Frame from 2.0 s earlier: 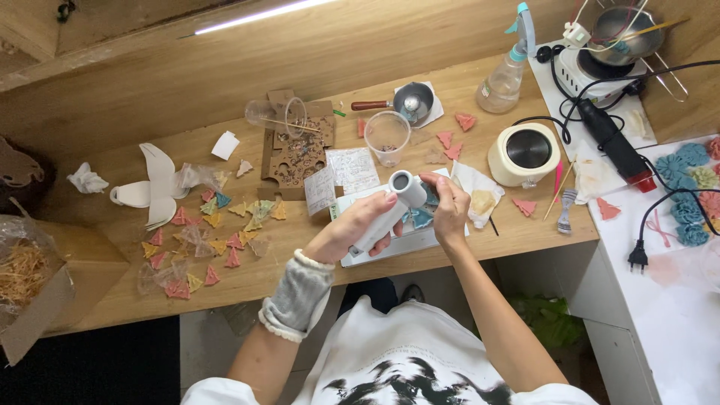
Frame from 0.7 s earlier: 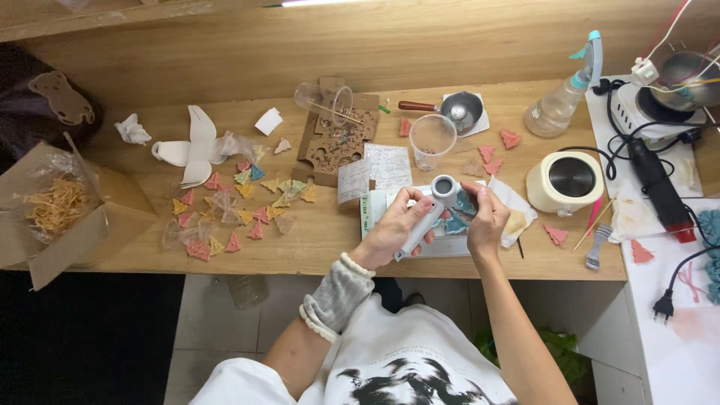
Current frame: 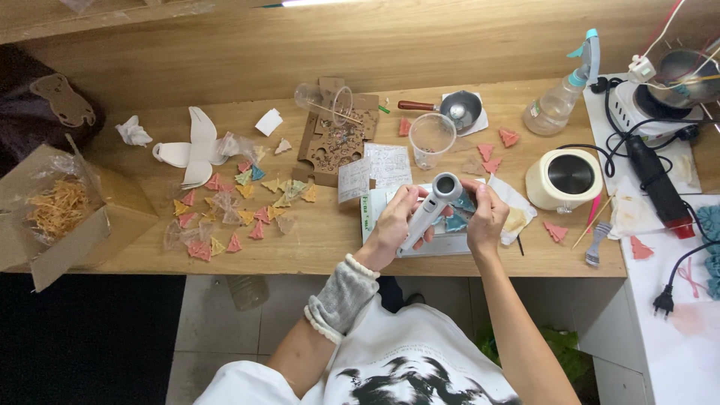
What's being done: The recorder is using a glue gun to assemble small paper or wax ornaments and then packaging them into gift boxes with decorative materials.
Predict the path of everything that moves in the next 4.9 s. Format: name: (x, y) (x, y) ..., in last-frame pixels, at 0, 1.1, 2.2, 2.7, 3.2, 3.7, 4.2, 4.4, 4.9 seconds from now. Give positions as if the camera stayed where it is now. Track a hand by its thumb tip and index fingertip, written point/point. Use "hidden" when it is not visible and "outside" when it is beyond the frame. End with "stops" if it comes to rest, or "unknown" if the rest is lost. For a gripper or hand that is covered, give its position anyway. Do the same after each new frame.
white handheld glue gun: (430, 211) (298, 248) (243, 227) stops
yellow wax tree ornament: hidden hidden hidden hidden (301, 200) (400, 266) (402, 264) (391, 240) (374, 220)
printed translucent pouch: (353, 180) (353, 180) (353, 180) (353, 180) (353, 180) (353, 180) (360, 194) (357, 202) (331, 204)
left hand: (413, 189)/(430, 196) (344, 251)/(328, 227) (292, 200)/(288, 185) (295, 215)/(282, 205) (304, 213)/(295, 199) (336, 194)/(341, 196) (341, 199)/(347, 199) (342, 217)/(349, 215) (325, 210)/(335, 207)
right hand: (484, 186)/(463, 183) (486, 187)/(466, 183) (464, 260)/(469, 260) (455, 264)/(460, 261) (431, 265)/(432, 258) (422, 252)/(396, 244) (419, 253)/(401, 243) (381, 238)/(386, 225) (386, 204)/(372, 196)

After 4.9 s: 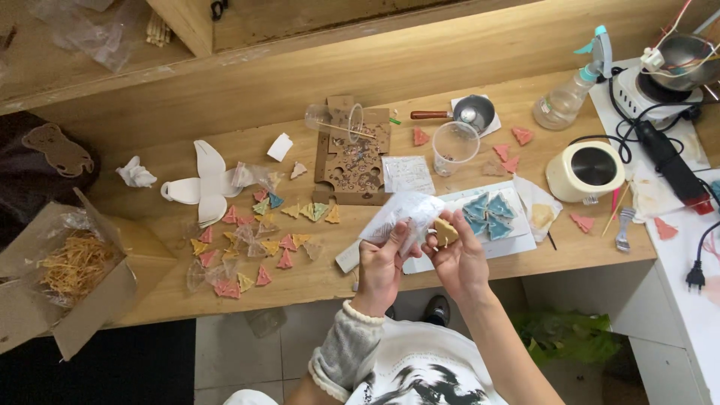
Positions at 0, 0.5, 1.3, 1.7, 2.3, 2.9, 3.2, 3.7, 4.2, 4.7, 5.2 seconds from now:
yellow wax tree ornament: (444, 232) (456, 252) (473, 242) (491, 235) (473, 235) (456, 235) (459, 226) (417, 229) (450, 267) (451, 277) (425, 276)
printed translucent pouch: (402, 220) (416, 212) (422, 213) (432, 216) (441, 208) (404, 206) (405, 214) (426, 223) (441, 257) (441, 276) (423, 270)
left hand: (401, 227)/(409, 223) (426, 231)/(427, 220) (426, 229)/(431, 220) (425, 227)/(427, 217) (382, 213)/(397, 218) (411, 215)/(416, 209) (411, 214)/(415, 209) (418, 229)/(440, 221) (396, 243)/(422, 226) (416, 257)/(419, 251) (401, 262)/(393, 260)
right hand: (457, 215)/(437, 208) (450, 235)/(444, 238) (450, 227)/(444, 230) (465, 218)/(477, 222) (483, 215)/(483, 212) (461, 242)/(456, 222) (455, 234)/(474, 214) (461, 251)/(443, 222) (473, 274)/(489, 281) (468, 275)/(481, 238) (462, 280)/(480, 244)

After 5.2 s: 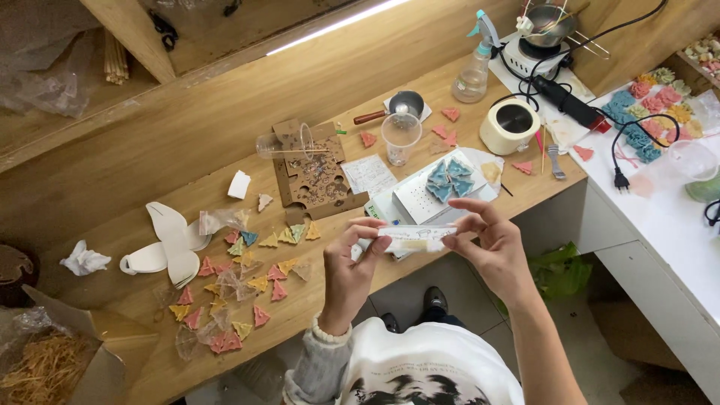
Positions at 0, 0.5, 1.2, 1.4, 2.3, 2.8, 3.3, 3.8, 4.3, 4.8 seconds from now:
yellow wax tree ornament: (414, 244) (414, 248) (425, 239) (425, 238) (514, 249) hidden hidden hidden hidden hidden
printed translucent pouch: (412, 239) (415, 240) (425, 229) (422, 235) (517, 246) (580, 271) (668, 309) (685, 317) outside outside
left hand: (390, 238)/(383, 239) (392, 228)/(383, 230) (400, 234)/(406, 207) (399, 229)/(400, 221) (523, 249)/(495, 191) (581, 259)/(594, 243) (670, 306)/(666, 269) (690, 315)/(686, 297) outside outside/(719, 210)
right hand: (446, 238)/(451, 202) (447, 231)/(437, 229) (444, 244)/(440, 207) (450, 236)/(440, 224) (527, 251)/(526, 242) (576, 315)/(572, 294) (684, 334)/(661, 325) (717, 357)/outside outside outside

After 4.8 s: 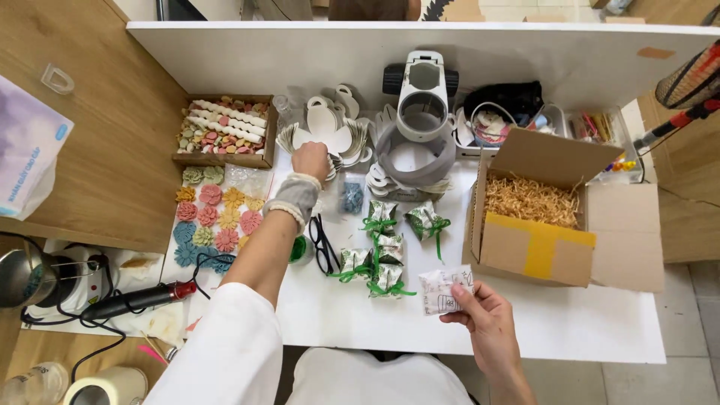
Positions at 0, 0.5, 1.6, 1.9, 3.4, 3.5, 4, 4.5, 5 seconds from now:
printed translucent pouch: (446, 289) (445, 248) (455, 222) (403, 245) hidden hidden hidden hidden hidden
green and white petal-fold gift box: hidden (325, 179) (411, 256) (411, 243) (416, 271) (414, 274) (414, 277) (410, 284) (425, 274)
left hand: (319, 160)/(321, 158) (318, 181)/(318, 178) (375, 244)/(386, 245) (389, 250)/(393, 245) (406, 269)/(401, 260) (408, 274)/(402, 259) (418, 283)/(408, 276) (425, 287)/(406, 277) (432, 288)/(429, 266)
right hand: (463, 286)/(453, 288) (455, 245)/(445, 245) (460, 235)/(458, 223) (410, 273)/(400, 257) (456, 241)/(426, 233) (448, 251)/(428, 241) (443, 250)/(426, 247) (429, 271)/(419, 270) (448, 235)/(437, 233)

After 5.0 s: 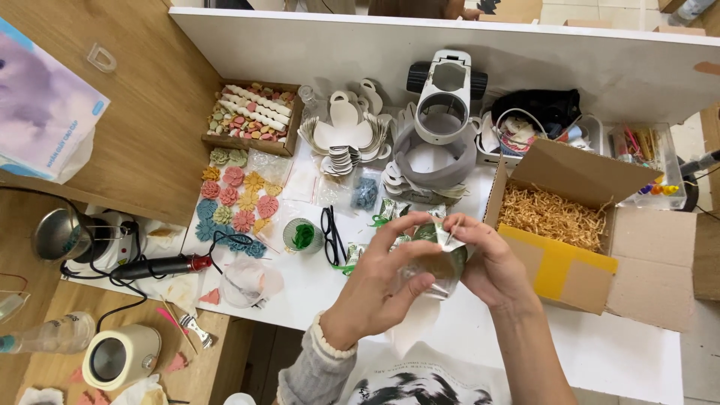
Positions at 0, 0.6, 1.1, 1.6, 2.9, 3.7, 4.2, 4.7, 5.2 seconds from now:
printed translucent pouch: hidden (450, 270) (431, 253) (453, 248) (469, 239) (465, 239) (461, 236) (452, 235) (444, 233)
green and white petal-fold gift box: (430, 267) (439, 269) (427, 255) (442, 248) (451, 236) (448, 234) (444, 234) (447, 229) (434, 238)
small tuft of shredded paper: hidden hidden (534, 201) (553, 198) (460, 228) (455, 231) (452, 224) (443, 222) (434, 220)
left hand: (433, 281)/(431, 258) (450, 262)/(441, 218) (430, 246)/(422, 214) (449, 237)/(436, 208) (451, 238)/(446, 194) (448, 238)/(443, 196) (446, 232)/(438, 193) (451, 232)/(441, 190) (432, 234)/(426, 198)
right hand: (459, 231)/(448, 227) (500, 211)/(490, 204) (549, 198)/(548, 196) (568, 201)/(566, 196) (491, 220)/(485, 198) (469, 217)/(471, 197) (470, 223)/(472, 209) (459, 228)/(462, 218) (549, 219)/(551, 204)

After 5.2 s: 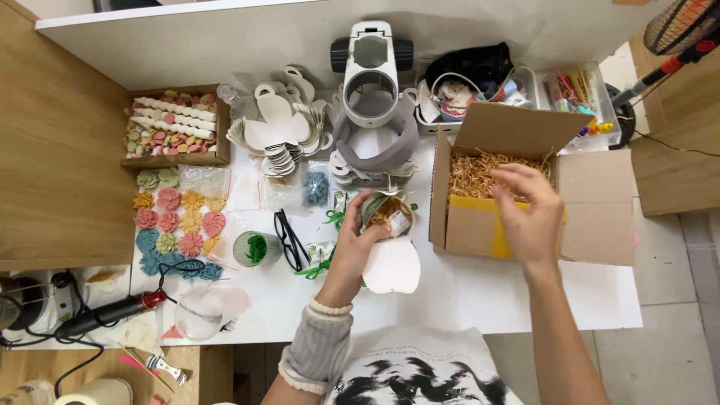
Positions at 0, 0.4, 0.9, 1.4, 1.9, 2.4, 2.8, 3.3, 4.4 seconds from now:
printed translucent pouch: (397, 223) (398, 228) (407, 226) (412, 216) (452, 197) (432, 192) (417, 188) (392, 184) (416, 189)
green and white petal-fold gift box: (389, 231) (395, 235) (407, 232) (412, 229) (438, 216) (444, 209) (425, 206) (401, 204) (413, 205)
small tuft of shredded paper: (385, 211) (391, 212) (405, 209) (410, 201) hidden hidden hidden hidden hidden
large clump of shredded paper: hidden (497, 175) (535, 144) (604, 110) (497, 185) (455, 198) (431, 202) (406, 197) (415, 205)
left hand: (386, 228)/(373, 190) (397, 238)/(377, 192) (415, 248)/(386, 183) (413, 225)/(398, 184) (444, 198)/(433, 183) (451, 215)/(424, 167) (412, 203)/(413, 158) (389, 199)/(389, 164) (404, 202)/(395, 169)
right hand: (495, 187)/(494, 171) (476, 168)/(502, 166) (560, 139)/(557, 138) (645, 107)/(635, 107) (524, 182)/(521, 167) (461, 214)/(490, 146) (460, 223)/(458, 191) (498, 186)/(498, 162) (427, 202)/(435, 166)

